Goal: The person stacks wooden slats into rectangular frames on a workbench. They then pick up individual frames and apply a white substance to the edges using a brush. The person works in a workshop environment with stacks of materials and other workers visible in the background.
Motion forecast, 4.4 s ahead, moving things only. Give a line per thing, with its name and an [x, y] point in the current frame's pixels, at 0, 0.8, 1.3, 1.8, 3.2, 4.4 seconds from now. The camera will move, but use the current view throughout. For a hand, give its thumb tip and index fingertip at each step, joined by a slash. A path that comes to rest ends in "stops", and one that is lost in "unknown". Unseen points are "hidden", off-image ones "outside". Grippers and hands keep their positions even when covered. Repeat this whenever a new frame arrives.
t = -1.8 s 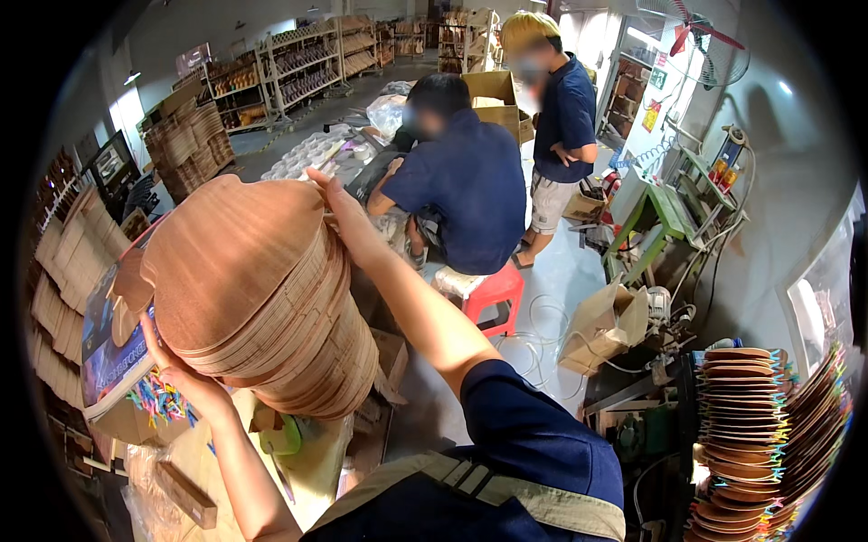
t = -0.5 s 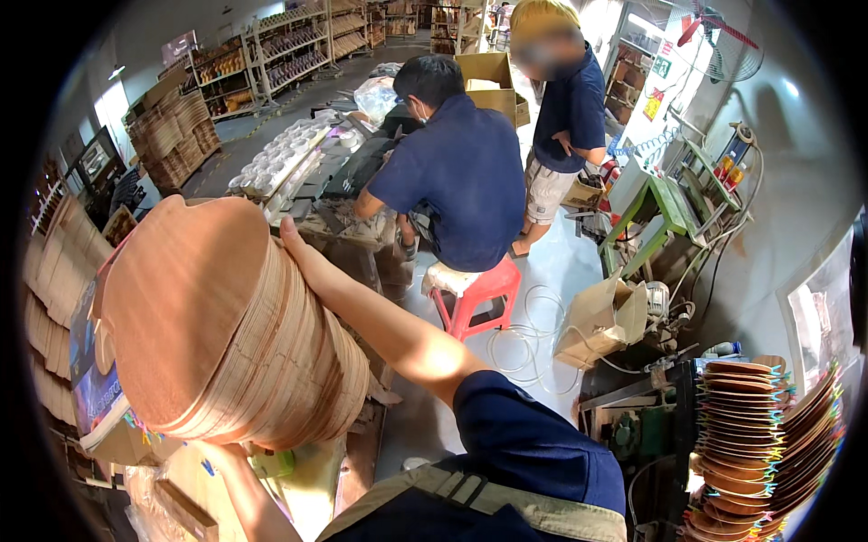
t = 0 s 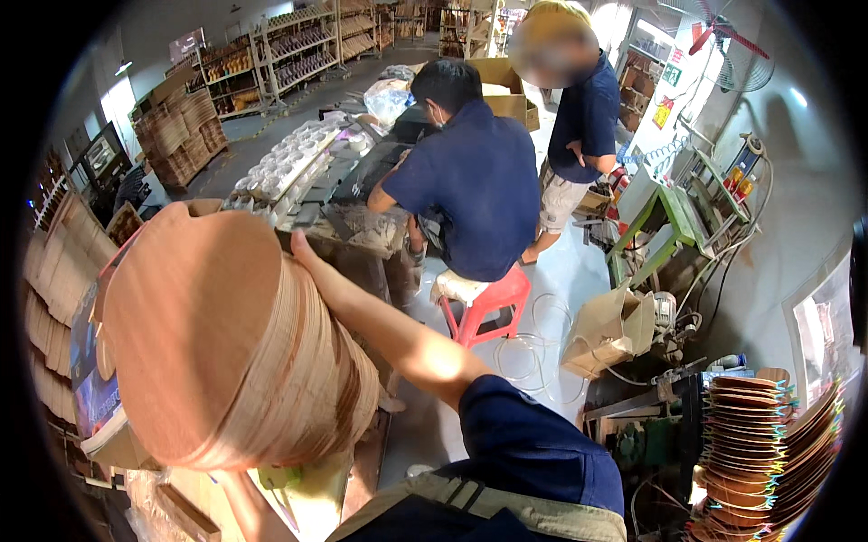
tall stack of guitar-shaped wooden panels: [231, 339] [256, 350] stops
left hand: [173, 432]/[186, 407] [204, 480]/[197, 446] [317, 532]/outside outside unknown
right hand: [298, 228]/[253, 253] [357, 270]/[329, 272] [372, 488]/[371, 492] [363, 526]/[363, 528] outside unknown

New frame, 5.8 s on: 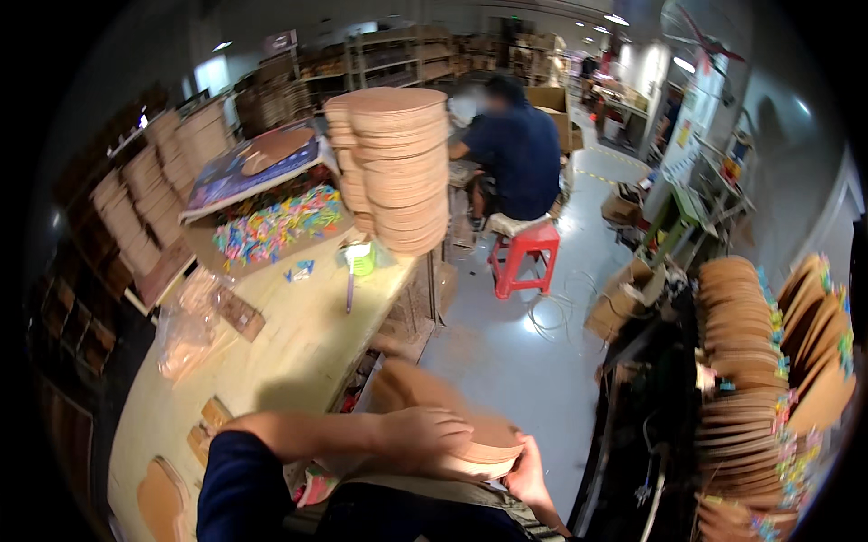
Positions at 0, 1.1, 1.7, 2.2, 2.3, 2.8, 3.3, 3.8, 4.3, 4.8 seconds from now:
small batch of guitar-shaped wooden panels: [445, 420] [393, 90] [380, 93] stops
small batch of guitar-shaped wooden panels: [163, 499] [163, 499] [163, 499] [163, 499] [163, 499] [150, 512] [127, 488] [142, 408] [430, 337] [498, 284]
left hand: [430, 455]/[467, 440] [409, 128]/[399, 88] [250, 373]/[234, 376] outside outside outside outside/[165, 527] [157, 464]/[149, 429] [424, 367]/[411, 326] [503, 348]/[515, 328]
right hand: [520, 433]/[501, 428] [455, 76]/[448, 82] [403, 213]/[403, 202] [195, 450]/[195, 451] [185, 464]/[188, 464] [169, 468]/[177, 471] [148, 462]/[150, 445] [213, 431]/[211, 362] [556, 321]/[508, 337] [592, 326]/[575, 318]

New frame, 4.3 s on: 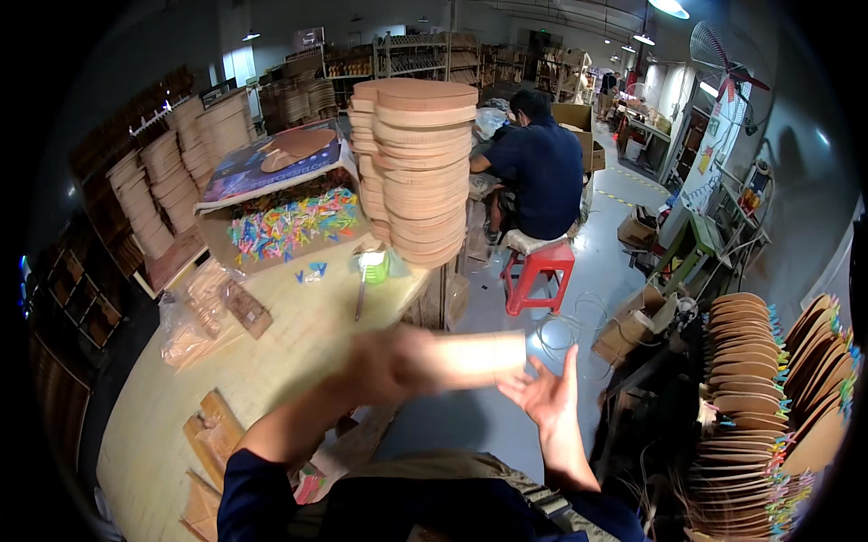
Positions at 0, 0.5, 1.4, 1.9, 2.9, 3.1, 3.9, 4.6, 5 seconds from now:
small batch of guitar-shaped wooden panels: [441, 360] [510, 305] [416, 79] [420, 78] [430, 69] stops
left hand: [431, 387]/[421, 344] [514, 377]/[528, 357] [446, 102]/[435, 72] [443, 103]/[434, 71] [313, 331]/[316, 335] [326, 291]/[326, 290] [366, 232]/[370, 226] [363, 233]/[367, 229] [364, 239]/[367, 235]
right hand: [568, 351]/[517, 360] [603, 359]/[587, 348] [491, 68]/[485, 66] [491, 68]/[484, 65] [424, 296]/[432, 299] [409, 281]/[413, 278] [415, 267]/[418, 264] [409, 260]/[409, 258] [408, 271]/[411, 267]

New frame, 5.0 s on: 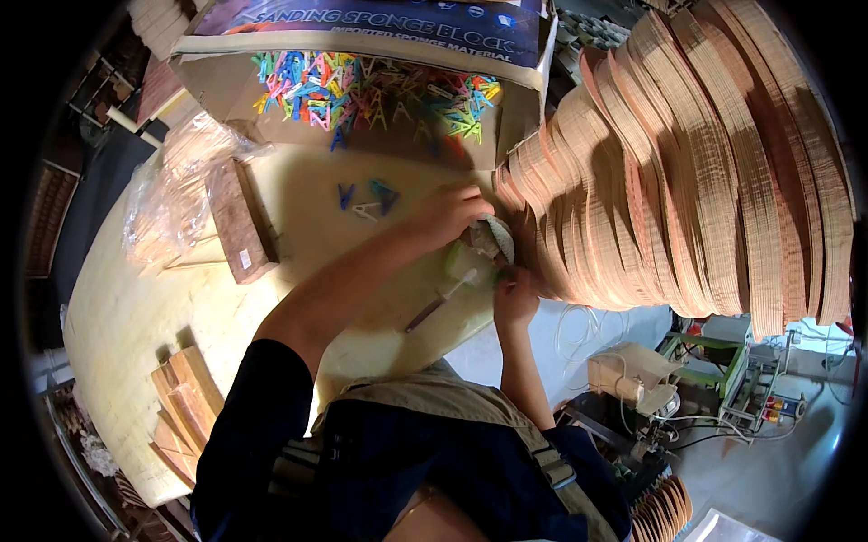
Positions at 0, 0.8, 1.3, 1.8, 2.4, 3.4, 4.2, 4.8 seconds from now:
grey-green textured cloth: [500, 238] [503, 246] [525, 277] [512, 242] [523, 214] [482, 238] [487, 244] [487, 244]
left hand: [479, 220]/[488, 217] [478, 219]/[484, 216] [501, 211]/[511, 207] [490, 192]/[500, 188] [482, 164]/[490, 157] [435, 251]/[438, 242] [330, 353]/[331, 363] [248, 423]/[229, 423]
right hand: [506, 279]/[512, 274] [522, 284]/[522, 281] [550, 313]/[548, 313] [544, 298]/[553, 279] [516, 269]/[541, 247] [492, 289]/[492, 278] [551, 261]/[551, 229] [271, 277]/[276, 220]

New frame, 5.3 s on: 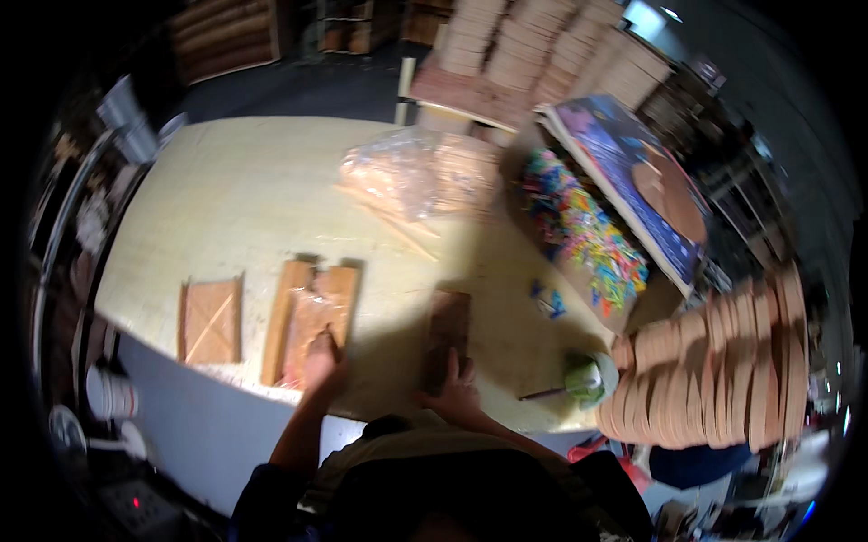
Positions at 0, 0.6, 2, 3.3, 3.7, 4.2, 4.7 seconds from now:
dark brown wooden block: [448, 341] [443, 364] stops
bundle of thin wooden slats: hidden hidden [447, 189] [424, 311] [425, 312] [439, 308] [454, 313]
left hand: [335, 353]/[323, 326] [354, 347]/[331, 324] [340, 355]/[323, 348] [465, 339]/[457, 292] [455, 344]/[450, 319] [453, 391]/[462, 376] [461, 383]/[457, 383]
right hand: [415, 398]/[456, 350] [456, 269]/[461, 256] [458, 192]/[459, 175] [433, 352]/[452, 320] [427, 343]/[437, 325] [461, 323]/[464, 317] [493, 328]/[506, 290]

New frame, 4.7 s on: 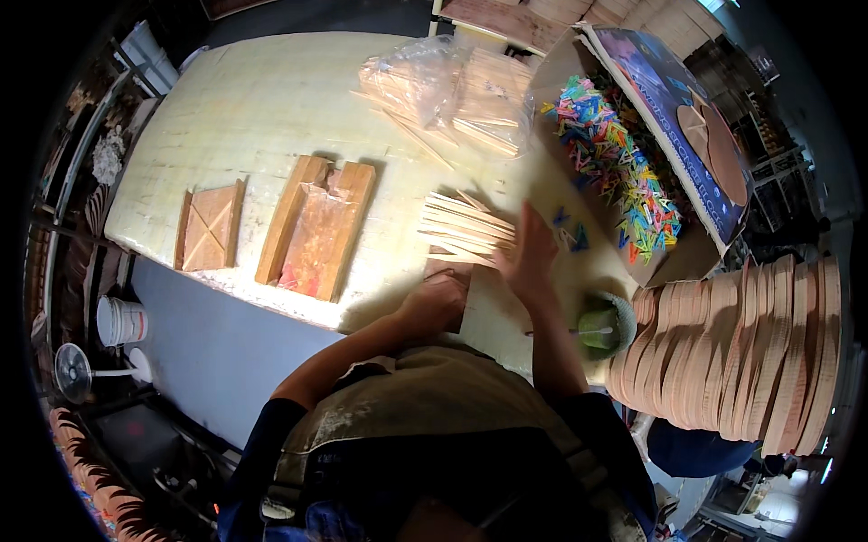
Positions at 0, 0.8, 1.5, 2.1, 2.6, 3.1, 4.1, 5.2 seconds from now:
left hand: [462, 305]/[459, 304] [445, 293]/[458, 283] [449, 285]/[452, 279] [445, 285]/[453, 277] [443, 283]/[455, 271] [446, 283]/[458, 267] stops
right hand: [506, 249]/[526, 207] [500, 278]/[497, 281] [498, 257]/[490, 262] [498, 264]/[493, 264] [501, 256]/[493, 261] [494, 266]/[490, 268] [504, 247]/[496, 252] [504, 251]/[497, 253]

